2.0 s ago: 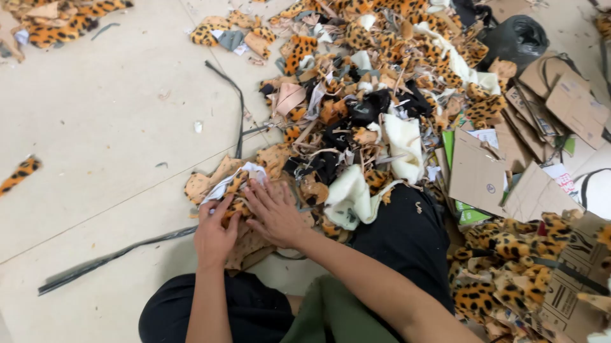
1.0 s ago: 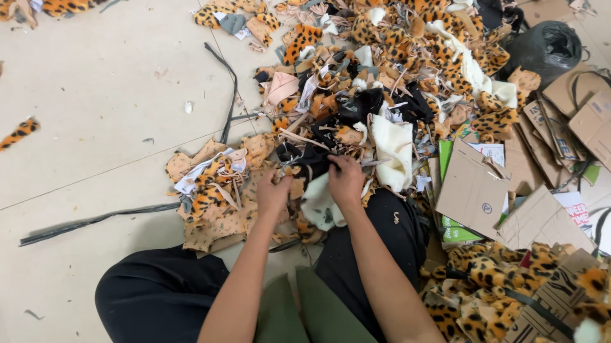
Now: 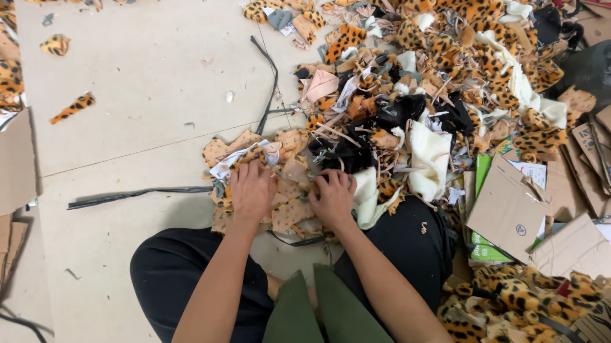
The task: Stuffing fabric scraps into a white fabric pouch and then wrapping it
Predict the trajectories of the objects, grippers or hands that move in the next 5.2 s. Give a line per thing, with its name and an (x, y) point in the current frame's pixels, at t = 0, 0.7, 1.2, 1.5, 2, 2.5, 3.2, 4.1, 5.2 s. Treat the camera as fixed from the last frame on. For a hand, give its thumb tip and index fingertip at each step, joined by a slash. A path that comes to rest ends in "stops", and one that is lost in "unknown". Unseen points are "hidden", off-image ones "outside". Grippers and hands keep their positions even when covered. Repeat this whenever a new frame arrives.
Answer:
black fabric piece with straps: (339, 151) (339, 151) (339, 151) (339, 151) (339, 151) (334, 155) (336, 149) (361, 145) (330, 125)
bundle of leopard-print and tan scraps: (260, 183) (260, 179) (250, 179) (251, 176) (252, 171) (254, 177) stops
tan fur scrap: (272, 173) (291, 173) (271, 167) hidden hidden hidden hidden hidden hidden
left hand: (270, 178)/(267, 174) (283, 179)/(274, 183) (274, 174)/(271, 170) (273, 172)/(270, 160) (253, 182)/(250, 159) (319, 164)/(321, 159) (333, 136)/(326, 130) (358, 134)/(370, 125) (344, 104)/(323, 104)
right hand: (314, 190)/(315, 184) (313, 189)/(315, 184) (281, 198)/(284, 164) (274, 195)/(281, 164) (256, 190)/(261, 164) (339, 161)/(342, 148) (334, 183)/(358, 142) (347, 163)/(395, 119) (363, 150)/(368, 138)

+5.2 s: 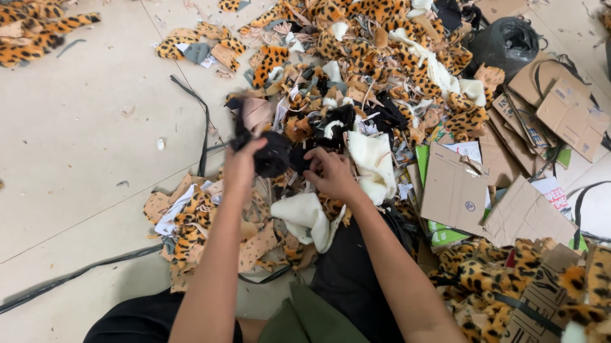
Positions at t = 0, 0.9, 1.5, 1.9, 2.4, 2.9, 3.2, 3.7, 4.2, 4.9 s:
white fleece fabric piece: (305, 218) (305, 218) (318, 213) (321, 206) (314, 222) stops
black fabric piece with straps: (270, 154) (383, 98) (385, 103) stops
leopard-print scrap clump with strings: hidden hidden hidden (259, 149) (266, 158) (265, 183) (244, 215) (209, 243) (205, 236) (212, 238)
left hand: (273, 136)/(256, 138) (299, 194)/(291, 186) (338, 238)/(334, 224) (331, 229)/(332, 228) (295, 179)/(289, 163) (265, 192)/(258, 177) (249, 226)/(241, 211) (205, 264)/(196, 238) (211, 257)/(209, 250) (181, 259)/(183, 254)
right hand: (307, 174)/(308, 161) (369, 108)/(414, 98) (330, 174)/(333, 159) (322, 189)/(328, 165) (318, 194)/(304, 172) (286, 199)/(294, 169) (248, 238)/(252, 207) (227, 249)/(218, 235) (218, 256)/(211, 240) (218, 273)/(218, 272)

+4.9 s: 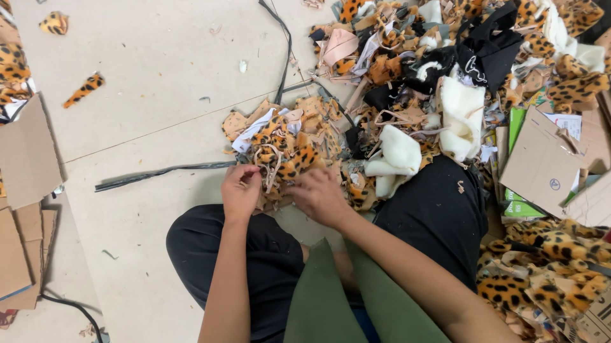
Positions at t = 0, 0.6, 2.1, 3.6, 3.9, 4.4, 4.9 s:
left hand: (255, 173)/(258, 169) (275, 204)/(268, 210) (277, 161)/(268, 138) (274, 156)/(262, 144) (270, 155)/(256, 142) (266, 150)/(252, 138) (259, 150)/(245, 140)
right hand: (290, 192)/(289, 191) (290, 198)/(292, 199) (288, 160)/(279, 143) (369, 139)/(371, 108) (375, 131)/(371, 120) (330, 128)/(328, 109) (289, 137)/(294, 126)

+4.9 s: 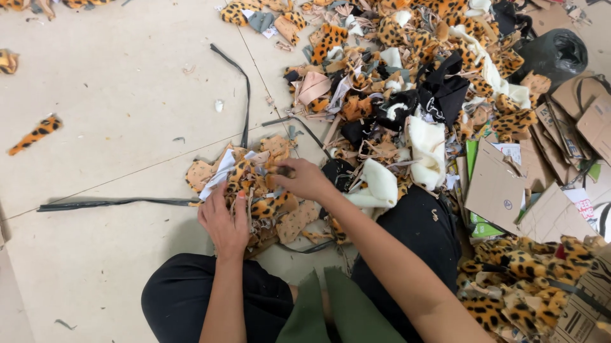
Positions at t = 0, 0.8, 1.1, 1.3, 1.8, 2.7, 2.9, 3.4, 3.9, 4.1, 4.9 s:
small tan spotted scrap: hidden hidden hidden hidden hidden hidden hidden (391, 149) (365, 147) (340, 167) (264, 186)
left hand: (241, 193)/(225, 183) (252, 200)/(242, 185) (250, 198)/(239, 184) (248, 196)/(238, 183) (259, 199)/(249, 181) (289, 221)/(285, 221) (287, 221)/(283, 218) (386, 157)/(384, 141) (369, 152)/(358, 146) (338, 173)/(332, 164) (268, 190)/(256, 173)
right hand: (272, 179)/(274, 166) (286, 179)/(279, 168) (276, 174)/(276, 174) (305, 164)/(292, 142) (269, 183)/(261, 165) (303, 210)/(310, 202) (322, 190)/(323, 181) (397, 172)/(405, 153) (383, 167)/(390, 156) (373, 176)/(379, 146) (274, 200)/(276, 173)

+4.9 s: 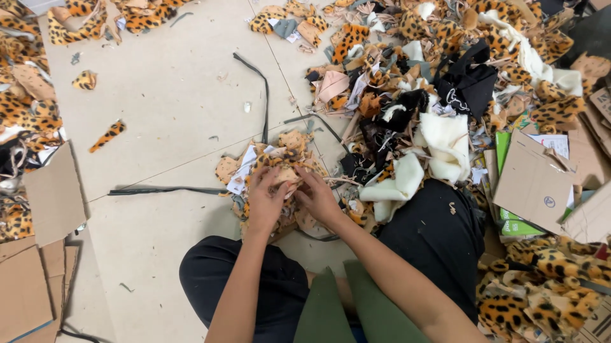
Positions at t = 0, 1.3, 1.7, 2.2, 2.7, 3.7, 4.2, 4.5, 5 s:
bundle of leopard-print and tan scraps: (270, 181) (269, 177) (272, 176) (273, 175) (281, 174) (274, 180) stops
left hand: (287, 180)/(277, 165) (259, 174)/(248, 167) (270, 179)/(252, 166) (271, 176)/(252, 164) (283, 184)/(275, 182) (303, 208)/(297, 198) (311, 209)/(304, 210) (311, 201)/(304, 203) (298, 204)/(268, 171)
right hand: (295, 190)/(296, 165) (267, 195)/(266, 172) (270, 196)/(270, 168) (277, 193)/(282, 163) (351, 209)/(358, 202) (330, 199)/(326, 184) (327, 199)/(332, 194) (322, 197)/(331, 192) (303, 204)/(299, 179)

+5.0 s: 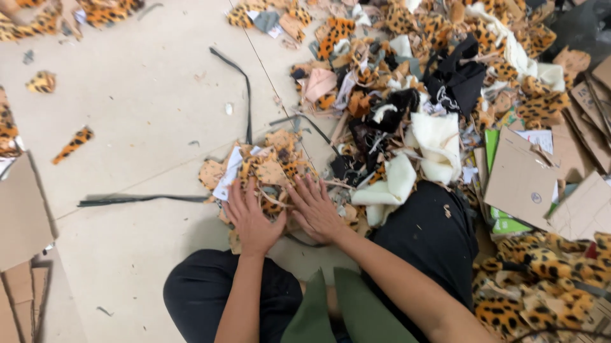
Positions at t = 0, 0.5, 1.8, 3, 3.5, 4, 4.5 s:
white fleece fabric piece: (389, 186) (389, 186) (355, 205) (263, 173) (252, 160) (255, 164) (249, 162)
bundle of leopard-print and tan scraps: (260, 183) (257, 186) (262, 201) stops
left hand: (285, 212)/(252, 179) (240, 189)/(221, 186) (351, 210)/(339, 195) (233, 182)/(225, 177) (222, 176)/(214, 162) (225, 180)/(216, 172) (240, 175)/(241, 168)
right hand: (290, 211)/(285, 186) (253, 196)/(247, 174) (357, 206)/(350, 196) (290, 163)/(298, 134) (281, 155)/(275, 126) (283, 157)/(280, 135) (251, 187)/(248, 164)

